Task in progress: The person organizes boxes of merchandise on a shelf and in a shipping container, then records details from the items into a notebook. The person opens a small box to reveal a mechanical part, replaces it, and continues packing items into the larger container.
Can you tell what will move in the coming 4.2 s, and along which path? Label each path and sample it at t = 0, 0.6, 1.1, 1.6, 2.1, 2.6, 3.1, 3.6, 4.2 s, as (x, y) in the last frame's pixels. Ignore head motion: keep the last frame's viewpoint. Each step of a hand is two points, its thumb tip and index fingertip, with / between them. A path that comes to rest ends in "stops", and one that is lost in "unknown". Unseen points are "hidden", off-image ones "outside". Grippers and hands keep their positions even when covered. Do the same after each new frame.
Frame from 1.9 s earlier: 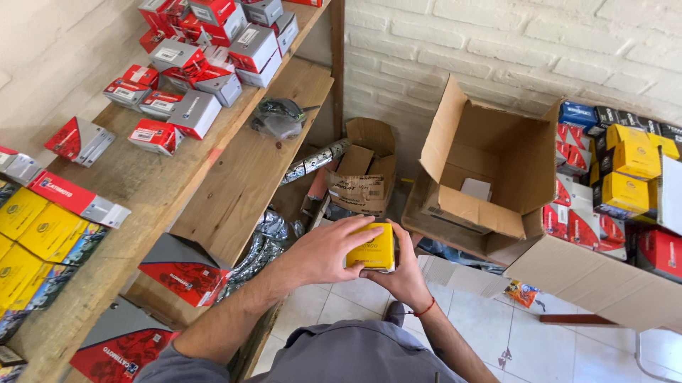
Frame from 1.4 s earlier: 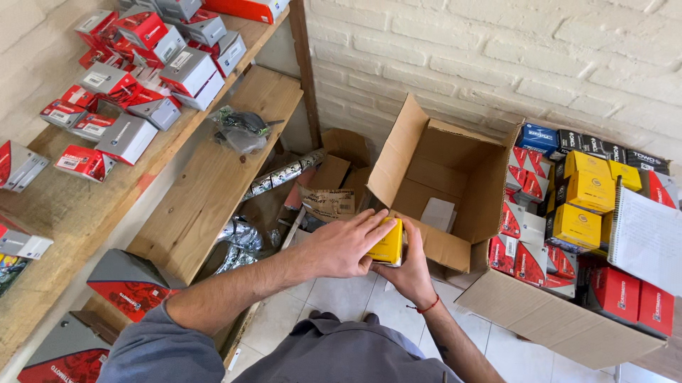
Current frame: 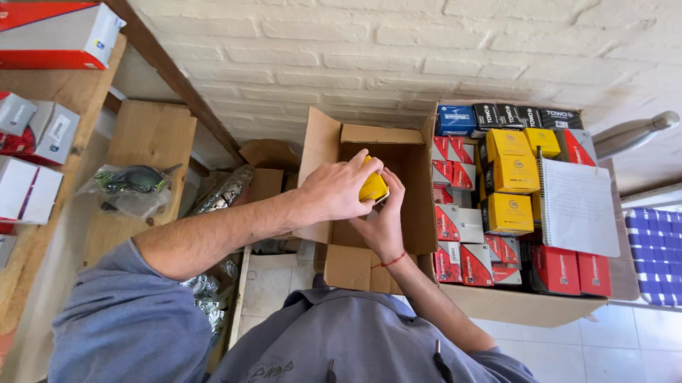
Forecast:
small yellow product box: (372, 185) (378, 190) (371, 203) (366, 210) (363, 214) (379, 205) (381, 199) (371, 213) (369, 207)
flat printed packet with white barcode back: hidden hidden hidden hidden hidden (382, 206) (382, 200) (371, 212) (368, 208)
left hand: (370, 206)/(377, 177) (370, 204)/(379, 184) (369, 211)/(370, 188) (365, 212)/(366, 191) (370, 221)/(360, 196) (350, 167)/(350, 138) (388, 215)/(361, 179) (364, 230)/(364, 192) (341, 202)/(347, 176)
right hand: (336, 217)/(383, 170) (352, 213)/(385, 179) (359, 225)/(379, 184) (357, 231)/(375, 189) (363, 239)/(371, 194) (361, 235)/(397, 192) (362, 230)/(407, 189) (371, 220)/(385, 180) (392, 215)/(391, 188)

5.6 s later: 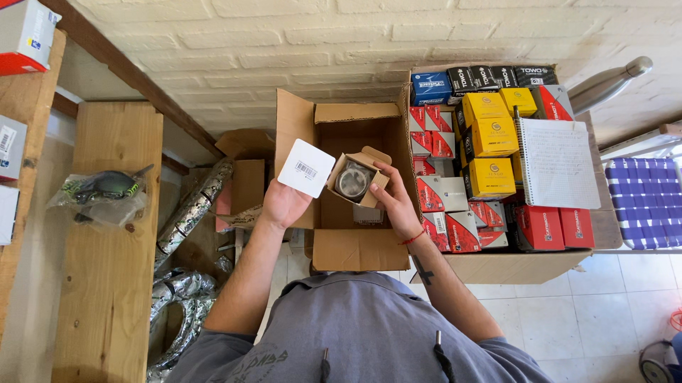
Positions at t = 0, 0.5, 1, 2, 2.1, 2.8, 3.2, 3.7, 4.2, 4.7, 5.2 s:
small yellow product box: (354, 181) (357, 182) (356, 184) (350, 192) (347, 193) (354, 185) (351, 186) (352, 185) (349, 190) (350, 156) (337, 164)
flat printed packet with white barcode back: (306, 169) (339, 180) (349, 187) (349, 190) (346, 193) hidden hidden hidden hidden hidden hidden
left hand: (282, 176)/(304, 154) (347, 197)/(343, 162) (347, 207)/(353, 180) (347, 203)/(330, 174) (340, 194)/(325, 169) (346, 201)/(341, 181) (343, 205)/(328, 160) (347, 207)/(335, 167) (345, 213)/(332, 172) (333, 218)/(318, 191) (318, 211)/(307, 185)
right hand: (373, 185)/(376, 163) (372, 186)/(376, 163) (368, 192)/(371, 166) (354, 197)/(363, 159) (353, 198)/(358, 166) (381, 176)/(369, 159) (365, 193)/(367, 162) (356, 197)/(367, 170) (354, 196)/(365, 181) (351, 156)/(367, 154) (339, 161)/(354, 162)

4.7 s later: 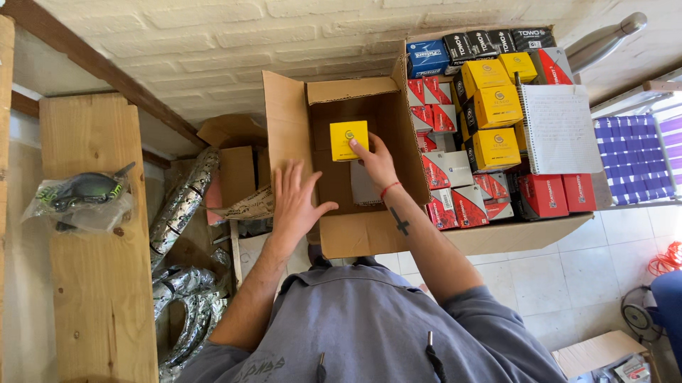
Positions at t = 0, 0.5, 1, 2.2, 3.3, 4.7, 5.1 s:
small yellow product box: (350, 140) (332, 148) (371, 178) (356, 190) (369, 170) (330, 145) (319, 140)
large open brown cardboard box: (358, 160) (358, 159) (355, 159) (329, 160) (316, 157) (348, 160) (351, 164)
left hand: (339, 207)/(320, 181) (322, 200)/(307, 175) (342, 144)/(347, 124) (294, 98)/(295, 86) (276, 185)/(268, 171) (313, 201)/(300, 173) (315, 207)/(304, 177)
right hand: (351, 141)/(366, 137) (334, 145)/(349, 144) (375, 181)/(412, 152) (362, 196)/(399, 160) (383, 170)/(387, 163) (333, 142)/(339, 145) (325, 143)/(333, 142)

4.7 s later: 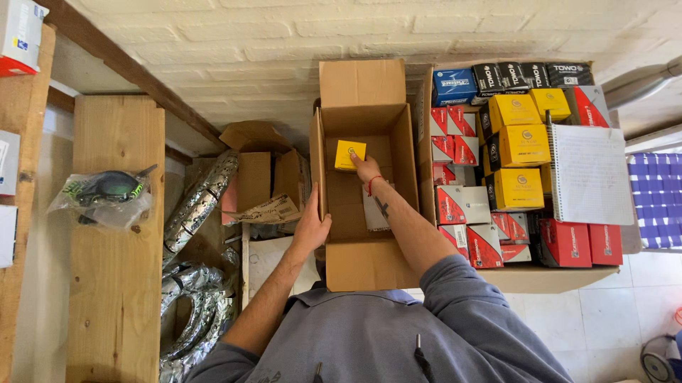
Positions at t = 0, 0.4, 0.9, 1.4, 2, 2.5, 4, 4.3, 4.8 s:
small yellow product box: (350, 155) (339, 150) stops
left hand: (326, 215)/(316, 185) (328, 221)/(320, 190) (330, 217)/(317, 189) (317, 199)/(309, 188) outside outside outside unknown
right hand: (352, 153)/(359, 157) (344, 153)/(352, 152) (350, 149)/(359, 139) (384, 245)/(376, 238) (319, 320)/(309, 324) (337, 321)/(336, 309) outside outside outside

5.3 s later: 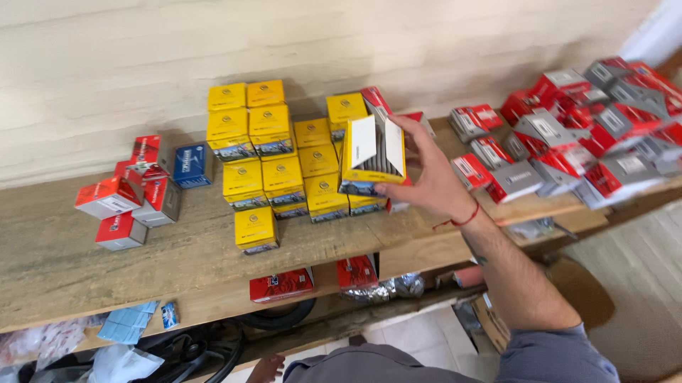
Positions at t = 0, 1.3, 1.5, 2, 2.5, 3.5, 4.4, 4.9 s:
yellow box with open white flaps: (373, 154) outside outside outside outside outside outside outside
left hand: (286, 350)/(288, 352) outside outside outside outside outside outside outside
right hand: (376, 189)/(390, 121) outside outside outside outside outside outside outside

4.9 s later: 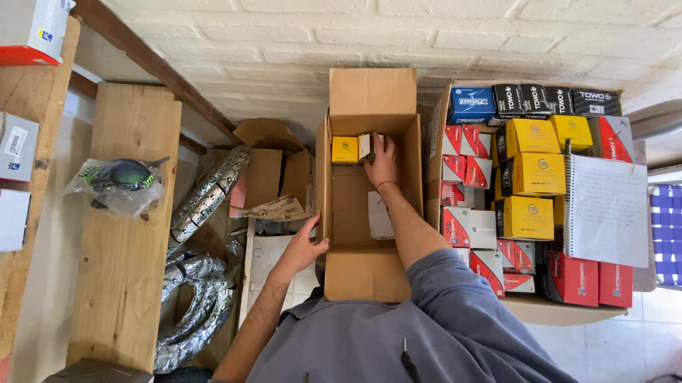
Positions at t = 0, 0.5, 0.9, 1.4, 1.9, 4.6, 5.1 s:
yellow box with open white flaps: (369, 148) (370, 152) (370, 177) (346, 177) (347, 176) hidden hidden
right hand: (368, 162)/(376, 136) (370, 168)/(376, 142) (373, 188)/(374, 166) (338, 190)/(359, 162) (341, 187)/(362, 181) outside outside

